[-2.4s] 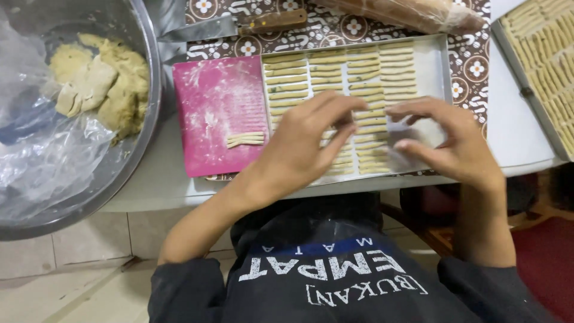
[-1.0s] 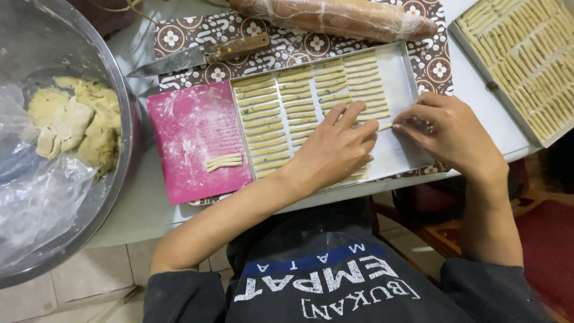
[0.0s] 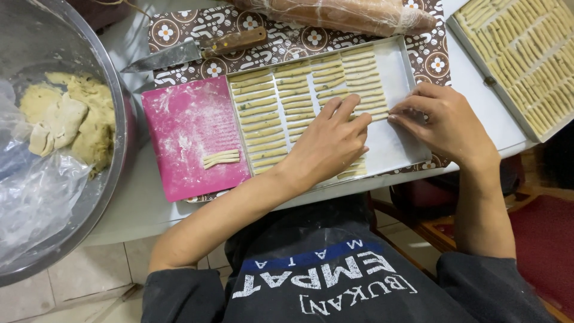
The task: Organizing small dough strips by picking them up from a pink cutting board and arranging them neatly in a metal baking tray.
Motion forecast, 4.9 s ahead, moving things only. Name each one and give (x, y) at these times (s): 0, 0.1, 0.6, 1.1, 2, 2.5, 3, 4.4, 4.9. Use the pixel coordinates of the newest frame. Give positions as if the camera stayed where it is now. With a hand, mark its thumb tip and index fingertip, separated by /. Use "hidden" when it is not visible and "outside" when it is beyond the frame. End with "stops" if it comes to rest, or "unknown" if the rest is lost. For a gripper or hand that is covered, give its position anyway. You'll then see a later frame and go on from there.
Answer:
small dough strip: (222, 161) (222, 161) (222, 161) (222, 161) (222, 161) (222, 161) (218, 163) (383, 126) (383, 124)
left hand: (364, 146)/(352, 133) (363, 147)/(352, 133) (358, 128)/(353, 132) (356, 135)/(351, 136) (219, 157)/(211, 134) (226, 163)/(222, 158) (228, 157)/(225, 141) (370, 150)/(362, 139) (369, 154)/(360, 138)
right hand: (391, 118)/(393, 112) (390, 118)/(393, 111) (393, 120)/(394, 112) (391, 119)/(392, 113) (411, 103)/(414, 95) (378, 116)/(378, 112) (377, 118)/(377, 113) (396, 131)/(398, 121) (395, 124)/(399, 113)

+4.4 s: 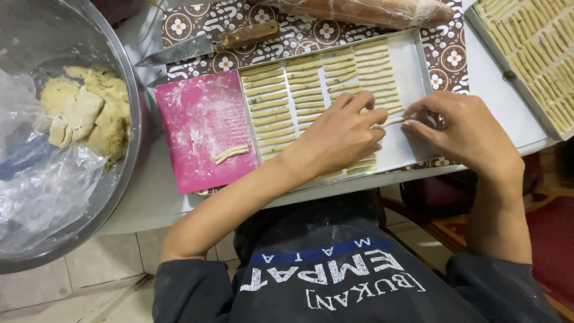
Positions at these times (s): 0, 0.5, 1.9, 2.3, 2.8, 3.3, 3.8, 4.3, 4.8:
small dough strip: (232, 153) (232, 153) (232, 153) (232, 153) (232, 153) (232, 153) (236, 156) (214, 149) (333, 149)
left hand: (379, 146)/(371, 136) (378, 150)/(369, 135) (377, 147)/(363, 133) (377, 146)/(363, 133) (246, 137)/(246, 119) (228, 160)/(225, 152) (231, 157)/(229, 146) (212, 148)/(210, 134) (331, 154)/(329, 132)
right hand: (406, 128)/(409, 117) (406, 120)/(410, 109) (405, 123)/(409, 115) (404, 123)/(408, 116) (422, 111)/(425, 105) (414, 107)/(416, 102) (416, 108)/(417, 102) (404, 114)/(406, 109) (342, 161)/(333, 129)

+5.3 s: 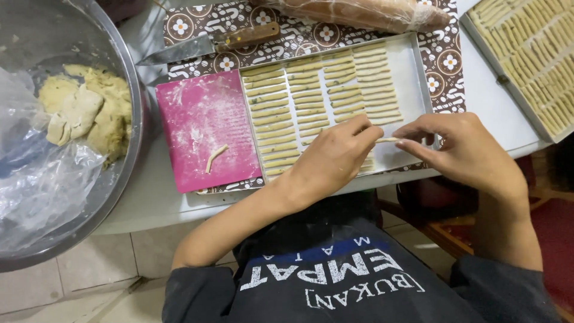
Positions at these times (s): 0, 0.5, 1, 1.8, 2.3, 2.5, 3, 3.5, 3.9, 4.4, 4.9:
small dough strip: (387, 140) (402, 133) (396, 131) (393, 126) stops
small dough strip: (214, 156) (214, 156) (214, 156) (214, 156) (214, 156) (214, 156) (218, 155) (221, 154) (226, 156) (365, 143) (397, 142)
left hand: (366, 143)/(373, 141) (385, 181)/(389, 145) (392, 181)/(383, 142) (394, 178)/(364, 149) (395, 176)/(365, 142) (394, 176)/(369, 140) (248, 149)/(235, 131) (223, 163)/(221, 151) (227, 159)/(222, 154) (362, 148)/(367, 132) (365, 143)/(378, 142)
right hand: (397, 150)/(394, 139) (421, 137)/(423, 123) (408, 132)/(407, 126) (408, 129)/(408, 121) (406, 128)/(407, 120) (408, 128)/(408, 121) (417, 127)/(415, 119) (408, 127)/(409, 120) (414, 121)/(416, 112) (373, 157)/(360, 127) (411, 150)/(406, 142)

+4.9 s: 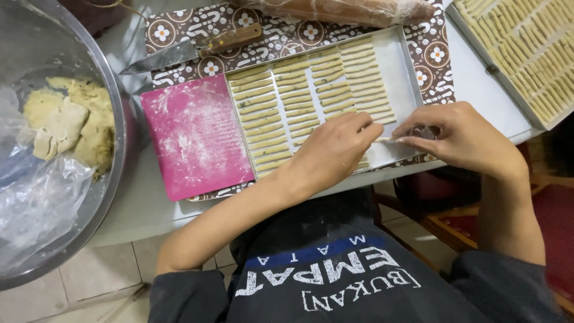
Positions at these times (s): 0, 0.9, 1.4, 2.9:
small dough strip: (385, 140) (385, 133) stops
left hand: (355, 141)/(367, 140) (375, 167)/(361, 144) stops
right hand: (401, 147)/(395, 138) (399, 140)/(398, 131) (400, 130)/(400, 122) (408, 125)/(410, 115)

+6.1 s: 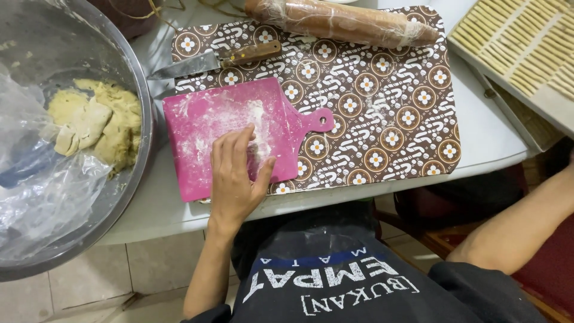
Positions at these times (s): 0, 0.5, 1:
left hand: (272, 159)/(253, 127) (273, 159)/(252, 128) (259, 167)/(250, 149)

